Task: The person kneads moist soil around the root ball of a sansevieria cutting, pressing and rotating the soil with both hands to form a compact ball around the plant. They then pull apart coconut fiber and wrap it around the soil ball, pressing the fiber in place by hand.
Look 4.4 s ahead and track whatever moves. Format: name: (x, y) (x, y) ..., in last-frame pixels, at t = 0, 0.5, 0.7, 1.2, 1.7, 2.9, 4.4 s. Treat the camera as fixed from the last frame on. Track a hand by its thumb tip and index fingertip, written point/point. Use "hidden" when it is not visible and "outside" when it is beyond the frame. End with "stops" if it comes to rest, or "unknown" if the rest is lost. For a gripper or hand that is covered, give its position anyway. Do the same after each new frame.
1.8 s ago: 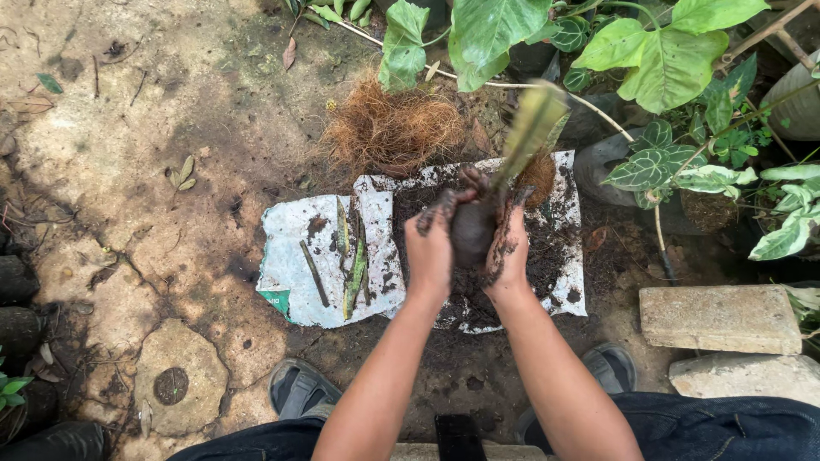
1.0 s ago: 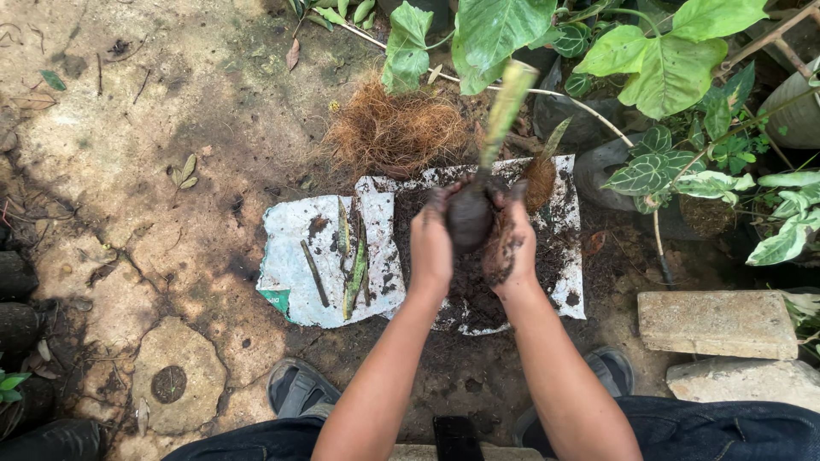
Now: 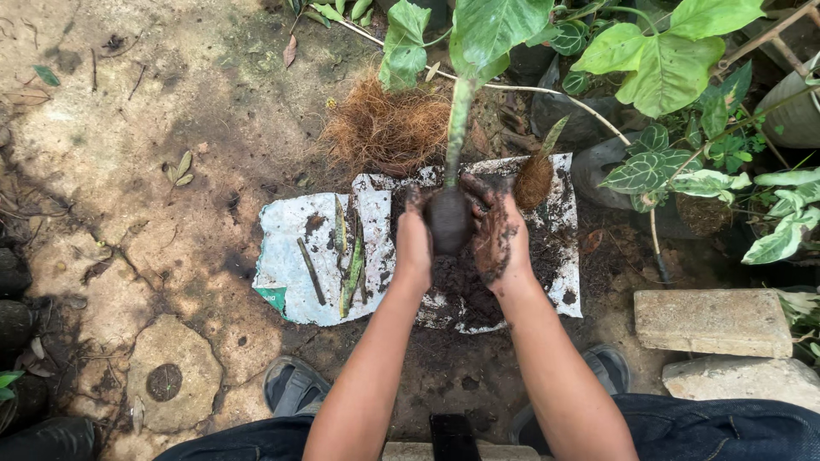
soil ball with sansevieria cutting: (448, 219) (454, 234) (466, 229) (458, 227) (463, 233) (456, 232) (451, 224)
left hand: (412, 193)/(447, 200) (433, 210)/(447, 219) (440, 207)/(459, 211) (429, 196)/(452, 206) (442, 213)/(456, 229) (436, 211)/(451, 223) (422, 202)/(449, 209)
right hand: (511, 182)/(465, 179) (474, 209)/(455, 212) (492, 204)/(467, 208) (496, 199)/(467, 194) (481, 207)/(465, 210) (477, 208)/(458, 209) (488, 199)/(462, 189)

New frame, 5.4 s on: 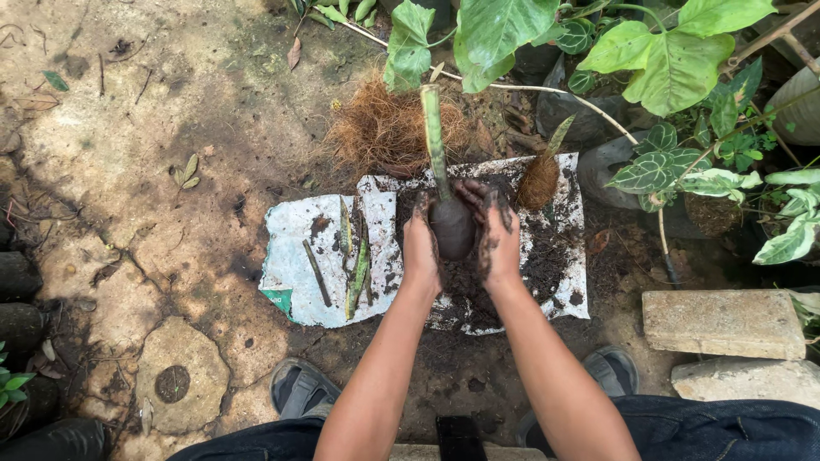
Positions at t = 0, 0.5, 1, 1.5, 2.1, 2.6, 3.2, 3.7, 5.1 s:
soil ball with sansevieria cutting: (451, 224) (458, 236) (457, 227) (463, 237) (471, 228) (467, 231) (469, 231) (472, 221) (471, 227)
left hand: (420, 201)/(444, 206) (437, 218)/(453, 224) (423, 206)/(450, 208) (442, 221)/(459, 234) (455, 217)/(463, 219) (441, 214)/(460, 223) (446, 211)/(463, 218) (442, 195)/(445, 192) (443, 199)/(452, 197)
right hand: (492, 193)/(466, 187) (481, 211)/(460, 214) (503, 187)/(473, 187) (487, 210)/(463, 212) (490, 212)/(471, 217) (491, 206)/(469, 206) (503, 202)/(472, 194) (531, 182)/(478, 176) (529, 189)/(476, 182)

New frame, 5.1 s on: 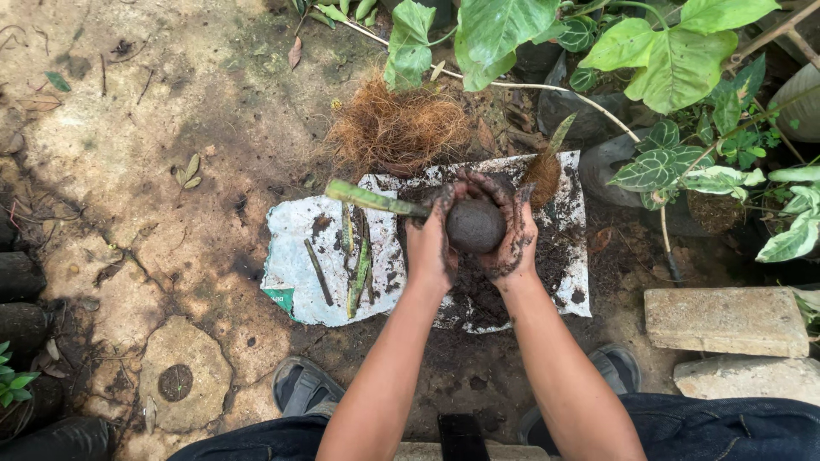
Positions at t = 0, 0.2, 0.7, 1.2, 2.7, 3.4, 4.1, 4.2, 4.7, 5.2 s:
soil ball with sansevieria cutting: (473, 225) (460, 234) (469, 234) (460, 232) (474, 244) (443, 229) (488, 229) (489, 233) (485, 240) (485, 239)
pile of coconut fiber: (400, 128) (400, 128) (400, 128) (400, 128) (400, 128) (400, 128) (400, 128) (400, 128) (397, 123) (389, 108)
left hand: (444, 197)/(453, 195) (431, 203)/(440, 204) (456, 218)/(461, 204) (448, 204)/(447, 202) (476, 226)/(479, 220) (421, 198)/(433, 204) (454, 158)/(439, 134) (452, 157)/(441, 120) (438, 130)/(430, 118) (342, 80)/(335, 66)
right hand: (531, 186)/(477, 180) (510, 195)/(461, 186) (506, 184)/(458, 189) (490, 207)/(467, 199) (497, 195)/(468, 208) (460, 212)/(446, 203) (515, 207)/(487, 203) (517, 214)/(490, 207) (512, 218)/(490, 215) (509, 215)/(488, 213)

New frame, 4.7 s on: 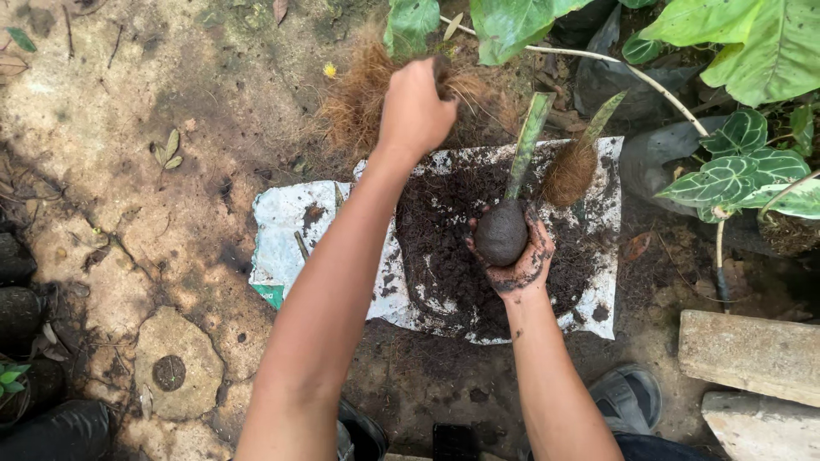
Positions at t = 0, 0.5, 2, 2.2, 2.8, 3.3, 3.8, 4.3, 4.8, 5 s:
soil ball with sansevieria cutting: (501, 233) (500, 232) (496, 228) (497, 230) (502, 237) (498, 235) (489, 234) (485, 232) stops
pile of coconut fiber: (395, 102) (385, 82) (395, 100) (393, 101) (404, 99) (411, 100) (411, 103) (414, 97) (404, 103) (406, 101)
tuft of coconut fiber: hidden hidden hidden hidden hidden hidden hidden hidden (348, 156) (362, 174)
left hand: (451, 102)/(442, 86) (331, 40)/(323, 20) (336, 100)/(348, 85) (330, 66)/(337, 66) (352, 81)/(263, 51) (406, 129)/(396, 104) (365, 142)/(395, 77) (334, 78)/(378, 51) (357, 118)/(353, 125) (368, 128)/(366, 129)
right hand: (535, 210)/(508, 204) (531, 206)/(506, 202) (526, 202)/(501, 198) (528, 206)/(503, 203) (531, 216)/(507, 210) (528, 213)/(504, 209) (519, 209)/(495, 208) (513, 208)/(491, 206) (511, 207)/(487, 203) (505, 203)/(480, 188)

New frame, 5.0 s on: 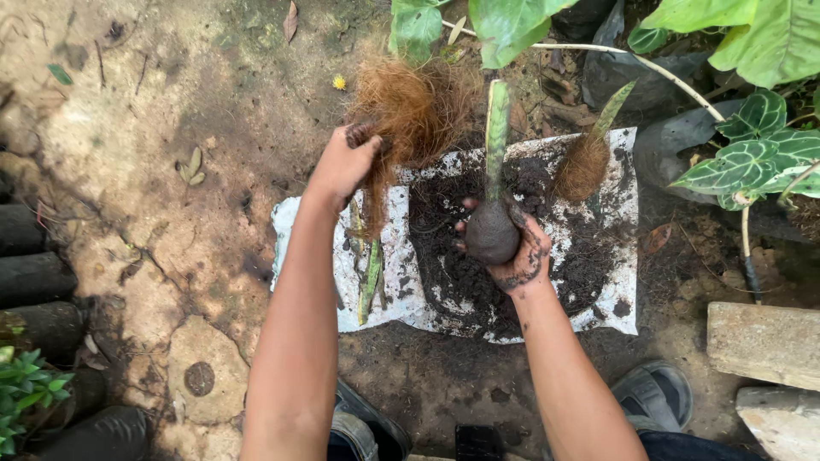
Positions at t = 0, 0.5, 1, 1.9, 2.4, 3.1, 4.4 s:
soil ball with sansevieria cutting: (492, 232) (477, 173) (472, 130) (550, 171) (530, 176) (475, 195) (442, 186)
pile of coconut fiber: (413, 109) (396, 117) stops
tuft of coconut fiber: (374, 182) (409, 190) (392, 198) (278, 109) (438, 176) (472, 206) (476, 171)
left hand: (378, 137)/(376, 138) (419, 160)/(422, 151) (404, 175)/(406, 172) (268, 112)/(269, 104) (437, 150)/(446, 138) (482, 210)/(480, 174) (423, 167)/(420, 157)
right hand: (516, 203)/(490, 189) (498, 138)/(463, 137) (492, 91)/(453, 92) (564, 128)/(522, 133) (574, 136)/(531, 147) (506, 179)/(491, 181) (490, 208)/(493, 165)

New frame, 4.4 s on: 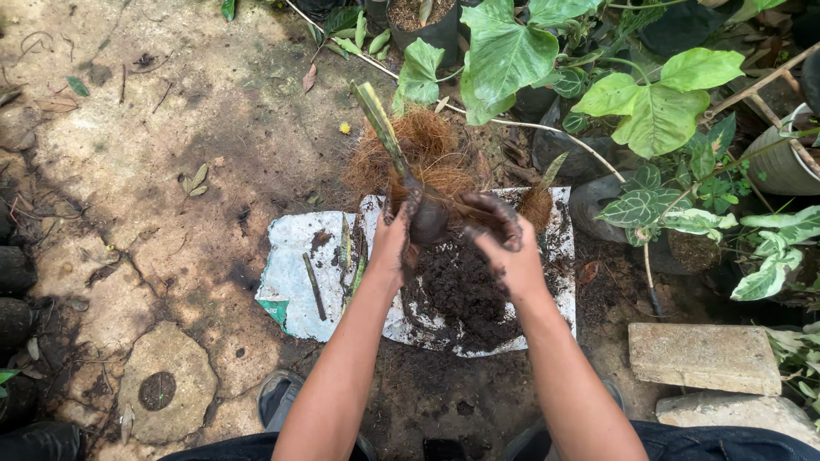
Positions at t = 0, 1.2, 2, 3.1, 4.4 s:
soil ball with sansevieria cutting: (425, 218) (445, 230) (409, 227) (423, 215) (455, 221)
tuft of coconut fiber: (456, 205) (499, 221) (477, 219) (491, 215) (512, 213)
left hand: (414, 199)/(408, 195) (439, 225)/(436, 203) (386, 225)/(405, 199) (423, 215)/(405, 200) (452, 220)/(447, 183)
right hand: (469, 228)/(470, 198) (483, 228)/(496, 222) (509, 207)/(493, 197) (499, 208)/(490, 203) (500, 213)/(486, 214)

